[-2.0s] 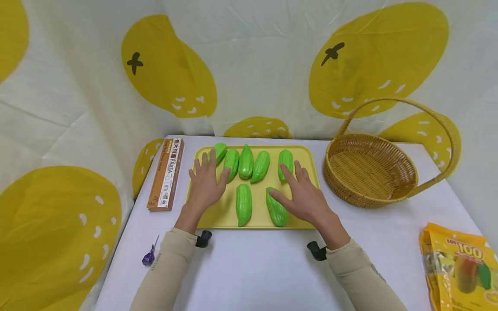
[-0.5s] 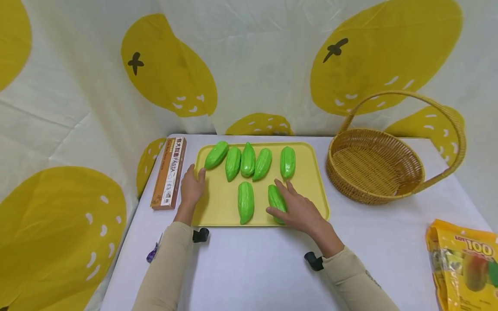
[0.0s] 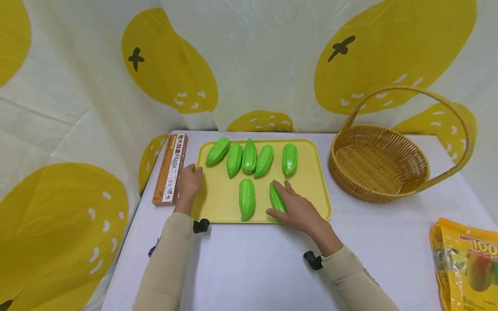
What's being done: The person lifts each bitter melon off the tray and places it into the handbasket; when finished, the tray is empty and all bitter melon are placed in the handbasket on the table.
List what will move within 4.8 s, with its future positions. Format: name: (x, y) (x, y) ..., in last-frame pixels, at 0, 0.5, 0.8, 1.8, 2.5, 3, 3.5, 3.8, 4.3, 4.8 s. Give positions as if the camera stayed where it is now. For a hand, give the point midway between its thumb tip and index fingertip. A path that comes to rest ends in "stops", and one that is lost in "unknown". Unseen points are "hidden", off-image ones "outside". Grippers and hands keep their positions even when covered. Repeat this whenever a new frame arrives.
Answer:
green bitter melon: (278, 200) (278, 199) (278, 199) (278, 197) (286, 180) (320, 162) (349, 154) (366, 154) (374, 155) (376, 161)
right hand: (276, 196) (277, 197) (278, 197) (276, 196) (285, 180) (323, 158) (354, 147) (375, 145) (383, 145) (385, 150)

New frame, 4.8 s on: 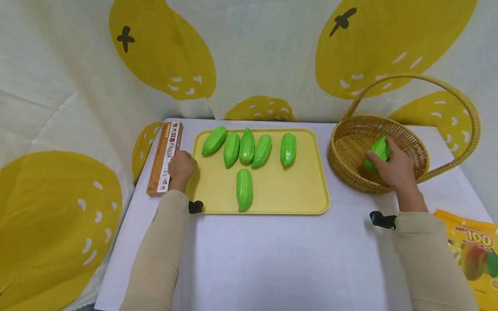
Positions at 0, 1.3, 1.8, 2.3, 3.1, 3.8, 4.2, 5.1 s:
green bitter melon: (377, 154) (392, 159) stops
right hand: (386, 143) (399, 147) (398, 148) (399, 149) (395, 140) (354, 141) (314, 158) (263, 185)

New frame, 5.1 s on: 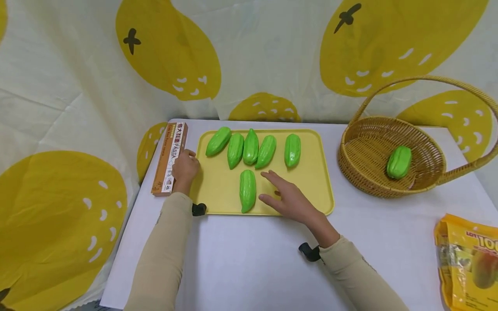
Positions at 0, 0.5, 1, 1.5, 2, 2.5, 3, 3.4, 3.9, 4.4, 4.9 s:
green bitter melon: (247, 190) (247, 190) (248, 190) (247, 189) (247, 188) (247, 189) (247, 188) (250, 186) (253, 182) (261, 175) (279, 167)
right hand: (266, 186) (255, 186) (249, 186) (243, 187) (242, 191) (244, 191) (244, 191) (247, 189) (250, 184) (258, 177) (277, 168)

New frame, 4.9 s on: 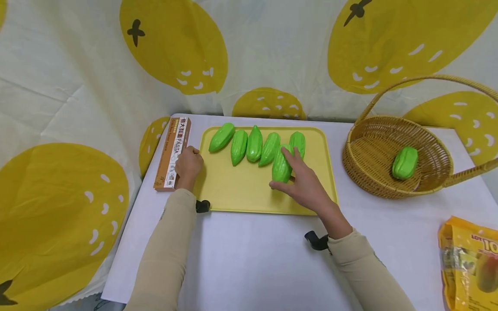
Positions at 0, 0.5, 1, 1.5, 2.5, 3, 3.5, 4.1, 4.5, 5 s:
green bitter melon: (282, 165) (308, 155) (331, 145) (369, 134) (383, 147) (382, 151) (388, 156) (389, 158) stops
right hand: (281, 166) (307, 156) (333, 144) (371, 133) (390, 140) (388, 143) (394, 146) (396, 150) stops

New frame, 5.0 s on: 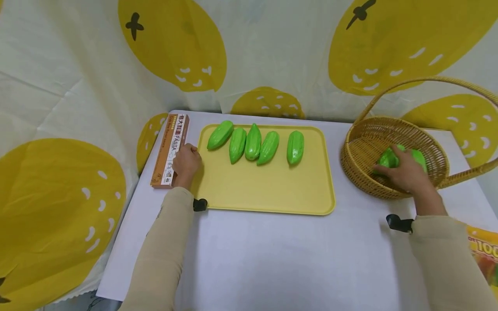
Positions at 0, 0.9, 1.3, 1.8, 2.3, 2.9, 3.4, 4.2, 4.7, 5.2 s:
right hand: (391, 152) (374, 136) (359, 139) (344, 140) (328, 144) (309, 145) (304, 146) (299, 145) (296, 145) (294, 146)

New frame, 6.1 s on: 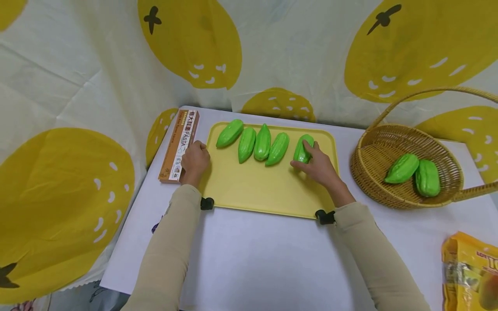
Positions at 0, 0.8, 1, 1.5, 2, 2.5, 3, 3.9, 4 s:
green bitter melon: (303, 150) (311, 149) (313, 148) (318, 146) (328, 146) (346, 146) (358, 148) (385, 146) (386, 146)

